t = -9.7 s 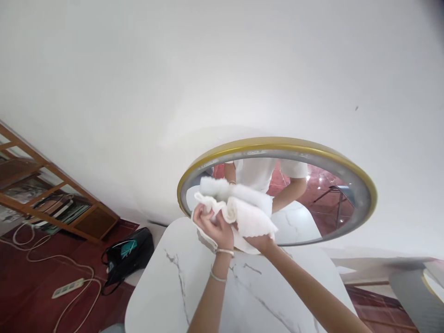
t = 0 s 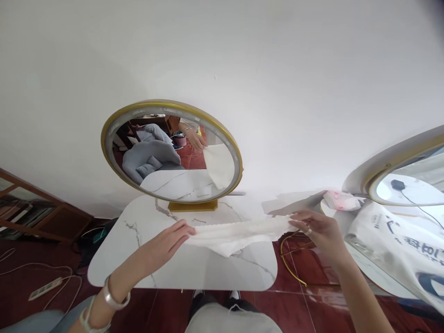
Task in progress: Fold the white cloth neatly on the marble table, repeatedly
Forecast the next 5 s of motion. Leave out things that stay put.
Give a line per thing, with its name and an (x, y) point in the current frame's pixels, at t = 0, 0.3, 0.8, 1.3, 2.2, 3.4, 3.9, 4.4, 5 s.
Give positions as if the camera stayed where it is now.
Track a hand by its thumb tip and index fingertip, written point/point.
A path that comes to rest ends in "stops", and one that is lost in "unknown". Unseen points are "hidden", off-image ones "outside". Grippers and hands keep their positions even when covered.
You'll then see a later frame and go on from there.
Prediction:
white cloth with zigzag edges: (237, 235) (240, 252) (237, 241) (235, 231) (244, 227) (242, 224) (241, 248) (232, 248) (213, 244)
left hand: (187, 237)/(197, 238) (176, 236)/(173, 240) (213, 217)/(215, 211) (225, 203)/(219, 201) (242, 202)/(240, 194) (246, 210)/(246, 201) (243, 274)/(240, 250) (230, 271)/(229, 249) (194, 215)/(199, 209)
right hand: (291, 222)/(292, 221) (310, 228)/(315, 226) (254, 209)/(254, 205) (234, 214)/(235, 203) (245, 205)/(248, 196) (249, 218)/(249, 207) (246, 275)/(247, 251) (235, 270)/(235, 250) (222, 226)/(226, 214)

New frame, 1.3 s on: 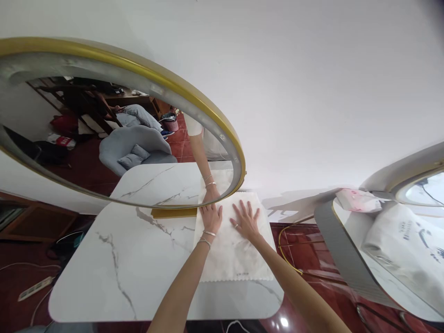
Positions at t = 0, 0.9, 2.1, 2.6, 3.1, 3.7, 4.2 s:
white cloth with zigzag edges: (234, 239) (244, 233) (242, 231) (241, 262) (230, 262) (207, 259) (176, 256)
left hand: (221, 206)/(215, 203) (241, 204)/(239, 194) (246, 213)/(246, 202) (244, 295)/(240, 267) (228, 291)/(227, 267) (184, 223)/(190, 214) (170, 229)/(168, 214)
right hand: (233, 218)/(233, 205) (245, 206)/(248, 195) (250, 223)/(250, 210) (247, 295)/(248, 268) (234, 289)/(233, 267) (218, 234)/(223, 220) (181, 232)/(184, 216)

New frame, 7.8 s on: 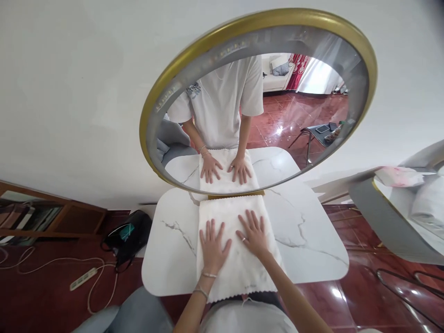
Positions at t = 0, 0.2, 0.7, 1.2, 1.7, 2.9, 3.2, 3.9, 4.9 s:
white cloth with zigzag edges: (237, 245) (219, 252) (248, 247) (229, 247) (233, 244) (305, 237) (306, 237) (325, 242) (336, 219)
left hand: (228, 240)/(224, 224) (210, 238)/(203, 226) (245, 227)/(244, 212) (215, 270)/(217, 252) (222, 243)/(223, 228) (290, 223)/(287, 212) (282, 202)/(270, 194) (300, 208)/(295, 212) (274, 194)/(266, 201)
right hand: (239, 231)/(239, 216) (220, 235)/(220, 220) (244, 284)/(242, 259) (228, 254)/(231, 233) (236, 224)/(237, 211) (309, 213)/(308, 206) (305, 207)/(300, 201) (301, 210)/(298, 209) (381, 195)/(375, 199)

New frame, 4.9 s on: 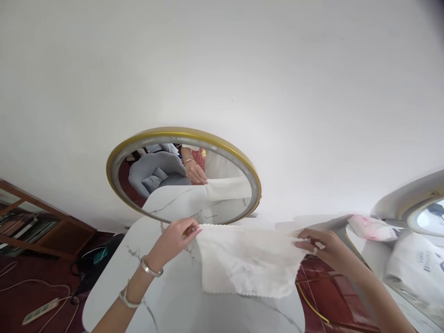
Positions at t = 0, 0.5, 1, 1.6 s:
white cloth with zigzag edges: (250, 261) (233, 230) (215, 173) (194, 166)
left hand: (200, 228)/(196, 235) (180, 205)/(177, 213) (226, 163)/(232, 140) (179, 139)/(184, 131)
right hand: (296, 243)/(300, 247) (285, 223)/(290, 218) (240, 183)/(261, 169) (230, 157)/(222, 142)

